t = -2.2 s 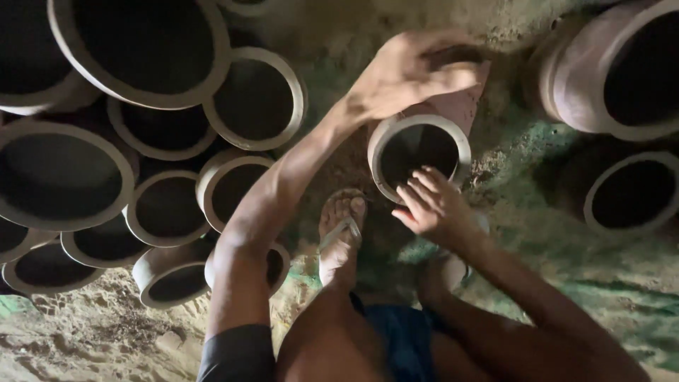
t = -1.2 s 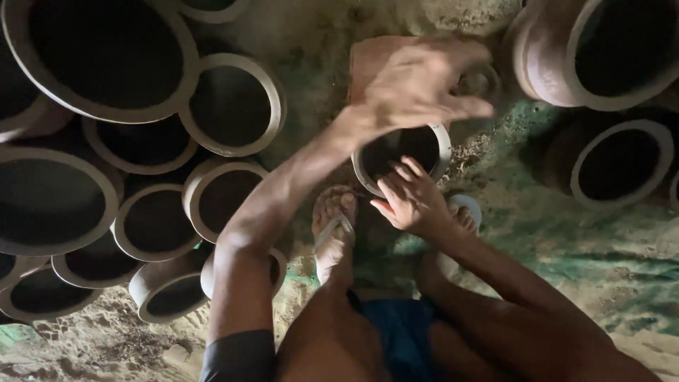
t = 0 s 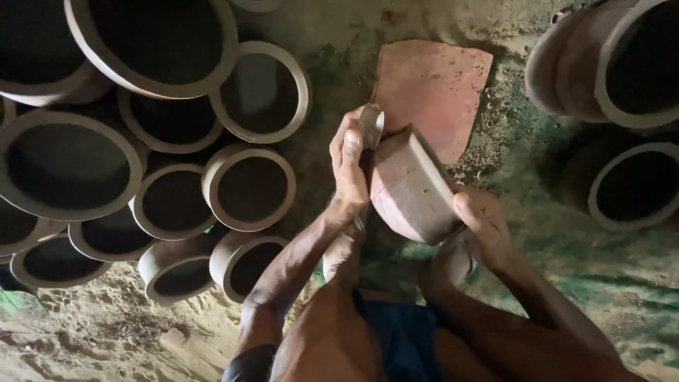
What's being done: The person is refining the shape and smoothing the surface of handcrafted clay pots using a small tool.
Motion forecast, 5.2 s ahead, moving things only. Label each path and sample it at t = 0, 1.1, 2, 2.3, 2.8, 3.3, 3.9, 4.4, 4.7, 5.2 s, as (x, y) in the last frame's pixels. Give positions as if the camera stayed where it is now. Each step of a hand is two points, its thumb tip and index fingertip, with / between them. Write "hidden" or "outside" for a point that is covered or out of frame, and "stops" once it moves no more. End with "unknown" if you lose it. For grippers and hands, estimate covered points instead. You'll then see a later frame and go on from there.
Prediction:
small clay pot: (417, 188) (422, 193) (438, 203) (452, 204) (443, 206) (443, 216) (430, 202) (433, 198) (444, 180) (448, 179)
ring-shaped scraping tool: (371, 125) (406, 128) (415, 142) (461, 213) (421, 174) (445, 194) (421, 129) (410, 126) (455, 217) (457, 214)
left hand: (349, 130)/(373, 111) (379, 115)/(411, 120) (406, 150)/(410, 116) (460, 241)/(478, 178) (424, 216)/(443, 158) (436, 220)/(462, 160) (398, 118)/(435, 125) (407, 145)/(408, 110) (465, 245)/(463, 186) (469, 237)/(463, 186)
right hand: (464, 201)/(437, 194) (471, 210)/(448, 217) (496, 202)/(452, 207) (499, 220)/(448, 202) (497, 224)/(436, 214) (495, 219)/(447, 221) (472, 237)/(452, 236) (484, 194)/(456, 209) stops

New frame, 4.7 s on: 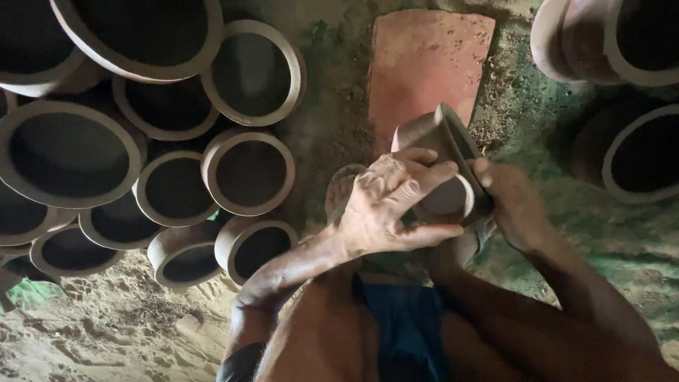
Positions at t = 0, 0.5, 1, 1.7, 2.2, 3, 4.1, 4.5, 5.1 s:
small clay pot: (440, 159) (444, 158) (462, 153) (465, 143) (482, 158) (511, 150) (439, 190) (430, 193) (447, 165)
ring-shaped scraping tool: (445, 198) (447, 195) (382, 218) (463, 192) (422, 209) (376, 202) (422, 111) (418, 120) (442, 208)
left hand: (458, 227)/(449, 165) (463, 219)/(450, 165) (399, 236)/(385, 186) (473, 222)/(466, 160) (433, 237)/(424, 174) (389, 220)/(384, 165) (392, 98)/(433, 107) (403, 132)/(426, 97) (453, 235)/(449, 174)
right hand: (483, 168)/(457, 188) (484, 169)/(458, 191) (511, 159)/(485, 180) (516, 159)/(484, 183) (533, 176)/(526, 169) (587, 145)/(566, 146) (483, 237)/(478, 235) (465, 207)/(448, 212) (490, 180)/(453, 196)

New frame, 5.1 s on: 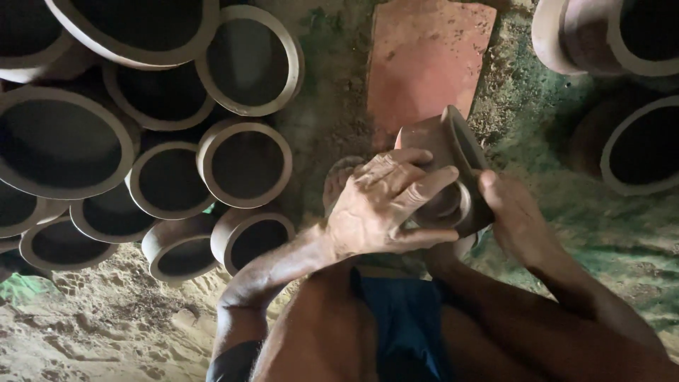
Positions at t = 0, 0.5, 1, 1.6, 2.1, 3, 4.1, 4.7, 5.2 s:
small clay pot: (446, 161) (437, 180) (441, 182) (450, 157) (450, 154) (484, 168) (486, 160) (474, 160) (442, 183)
ring-shaped scraping tool: (441, 205) (384, 117) (411, 122) (457, 201) (461, 201) (435, 211) (409, 200) (366, 140) (407, 103)
left hand: (452, 233)/(449, 171) (370, 125)/(398, 97) (416, 141)/(418, 101) (467, 226)/(470, 178) (475, 229)/(468, 166) (446, 240)/(441, 176) (423, 233)/(413, 159) (368, 178)/(388, 125) (378, 95)/(419, 86)
right hand: (489, 177)/(451, 193) (490, 197)/(472, 214) (494, 185)/(464, 204) (499, 175)/(465, 206) (500, 169)/(459, 193) (563, 147)/(511, 166) (560, 179)/(521, 183) (523, 187)/(489, 190) (469, 220)/(456, 211)

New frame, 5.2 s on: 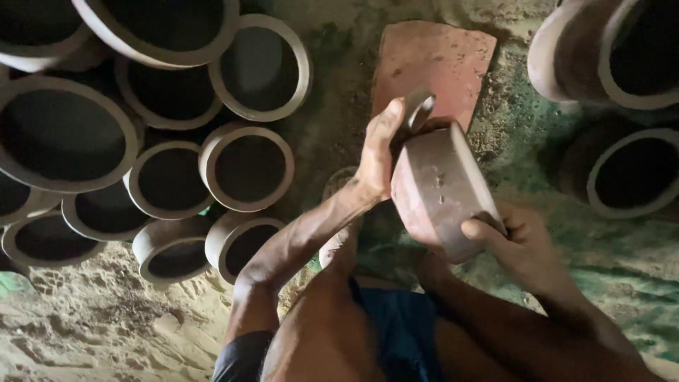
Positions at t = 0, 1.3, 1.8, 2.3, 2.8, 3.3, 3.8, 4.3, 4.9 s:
small clay pot: (446, 191) (447, 184) (445, 194) (447, 177) (447, 179) (448, 176) (454, 175) (459, 178) (451, 189)
ring-shaped scraping tool: (416, 114) (386, 196) (434, 113) (447, 219) (440, 218) (447, 200) (466, 216) (448, 197) (431, 110)
left hand: (390, 104)/(427, 99) (397, 227)/(400, 159) (417, 105)/(447, 106) (450, 250)/(462, 184) (442, 248)/(455, 188) (450, 234)/(462, 174) (466, 248)/(482, 186) (454, 228)/(456, 170) (412, 94)/(441, 101)
right hand: (470, 228)/(457, 220) (508, 230)/(476, 229) (464, 227)/(457, 220) (487, 202)/(460, 220) (497, 198)/(463, 227) (502, 194)/(468, 223) (504, 191)/(470, 212) (504, 196)/(474, 208) (491, 218)/(476, 227)

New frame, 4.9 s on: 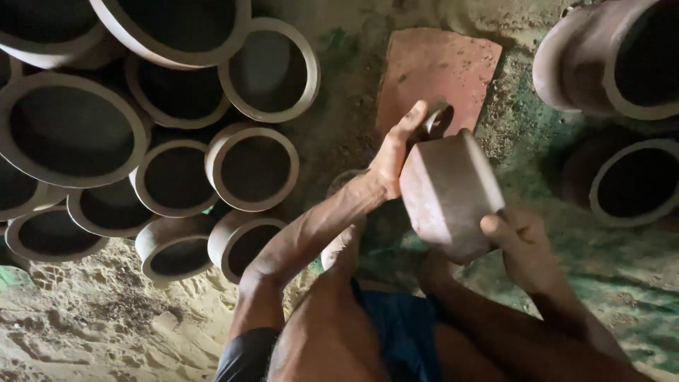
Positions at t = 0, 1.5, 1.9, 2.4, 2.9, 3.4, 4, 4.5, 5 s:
small clay pot: (451, 197) (522, 168) (506, 172) (501, 179) (492, 174) (480, 190) (497, 181) (495, 185) (499, 179)
ring-shaped scraping tool: (433, 121) (448, 172) (485, 226) (459, 216) (445, 104) (437, 123) (475, 225) (414, 184) (435, 226)
left hand: (415, 104)/(443, 113) (463, 226)/(453, 149) (491, 251)/(502, 200) (469, 241)/(473, 187) (423, 109)/(443, 92) (423, 141)/(448, 104) (477, 252)/(486, 188) (426, 219)/(423, 157) (447, 246)/(446, 194)
right hand: (490, 227)/(475, 235) (598, 185)/(552, 147) (578, 173)/(529, 144) (570, 177)/(526, 152) (531, 212)/(512, 189) (551, 194)/(508, 166) (563, 183)/(522, 158) (577, 173)/(529, 147) (582, 170)/(541, 144)

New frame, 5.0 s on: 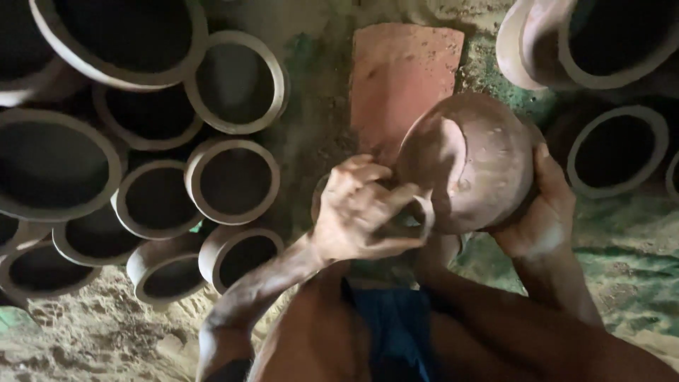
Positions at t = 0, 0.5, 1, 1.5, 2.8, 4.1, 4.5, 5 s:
small clay pot: (470, 163) (468, 160) (477, 155) (497, 155) (473, 173) (488, 163) (496, 159) (481, 175)
ring-shaped scraping tool: (406, 219) (419, 221) (439, 204) (435, 169) (413, 226) (439, 218) (453, 172) (403, 147)
left hand: (422, 236)/(412, 186) (434, 244)/(422, 193) (452, 235)/(435, 173) (449, 212)/(429, 141) (431, 252)/(422, 197) (449, 250)/(441, 187) (463, 209)/(450, 136) (408, 167)/(404, 119)
right hand: (547, 145)/(507, 123) (554, 146)/(512, 117) (557, 152)/(510, 117) (551, 187)/(517, 163) (553, 159)/(495, 125) (569, 167)/(523, 124) (564, 174)/(512, 141) (541, 183)/(519, 153)

